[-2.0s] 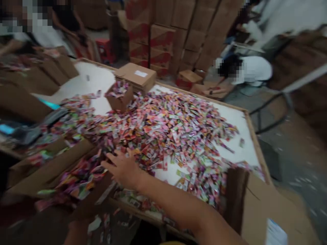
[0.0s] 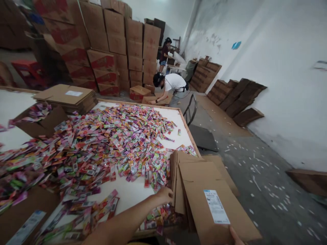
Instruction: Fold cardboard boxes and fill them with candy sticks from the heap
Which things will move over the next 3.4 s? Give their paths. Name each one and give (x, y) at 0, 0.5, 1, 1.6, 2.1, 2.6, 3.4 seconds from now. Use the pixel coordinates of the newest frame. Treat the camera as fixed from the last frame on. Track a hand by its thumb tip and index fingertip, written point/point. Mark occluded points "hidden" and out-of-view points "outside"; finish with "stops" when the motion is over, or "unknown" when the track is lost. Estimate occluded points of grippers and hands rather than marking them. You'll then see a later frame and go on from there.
folding cardboard box with white label: (212, 201) (138, 190) (114, 190) (129, 188) (133, 174) (128, 186) (129, 184)
left hand: (177, 204)/(177, 196) (118, 157)/(116, 156) (91, 182)/(91, 172) (107, 190)/(111, 169) (124, 171)/(124, 161) (124, 175)/(128, 169) (125, 186)/(131, 178)

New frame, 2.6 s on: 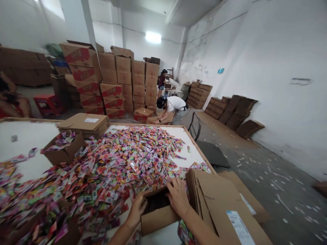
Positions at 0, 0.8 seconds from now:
left hand: (147, 200)/(150, 193) (152, 214)/(156, 203)
right hand: (168, 193)/(165, 184) (168, 207)/(161, 200)

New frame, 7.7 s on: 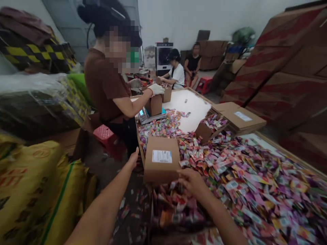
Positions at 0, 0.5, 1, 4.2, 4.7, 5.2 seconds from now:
open cardboard box of candy sticks: (162, 161) (162, 164) (168, 172) hidden hidden hidden
handful of wrapped candy sticks: hidden hidden hidden (142, 217) (142, 217) (134, 223)
left hand: (138, 147)/(141, 153) (148, 142)/(155, 147) (156, 151)/(156, 156) (112, 215)/(108, 212) (116, 220)/(113, 216) (116, 220)/(113, 217)
right hand: (180, 181)/(175, 173) (168, 157)/(171, 144) (184, 176)/(182, 178) (141, 204)/(142, 201) (137, 183)/(140, 177) (126, 205)/(127, 204)

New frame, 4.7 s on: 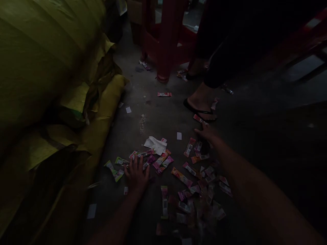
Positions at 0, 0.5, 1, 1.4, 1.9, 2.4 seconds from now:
handful of wrapped candy sticks: (184, 182) (175, 187) (176, 196) (183, 202) (182, 203) (181, 204)
red wrapped candy stick: (164, 95) (164, 95) (164, 95) (164, 95) (162, 93) (172, 163)
left hand: (146, 164)/(141, 155) (146, 166)/(141, 157) (164, 191)/(165, 177) (147, 137)/(141, 128) stops
right hand: (194, 129)/(201, 121) (173, 152)/(170, 151) (178, 193)/(171, 187) (176, 138)/(176, 135) (159, 106)/(163, 90) (168, 180)/(167, 165)

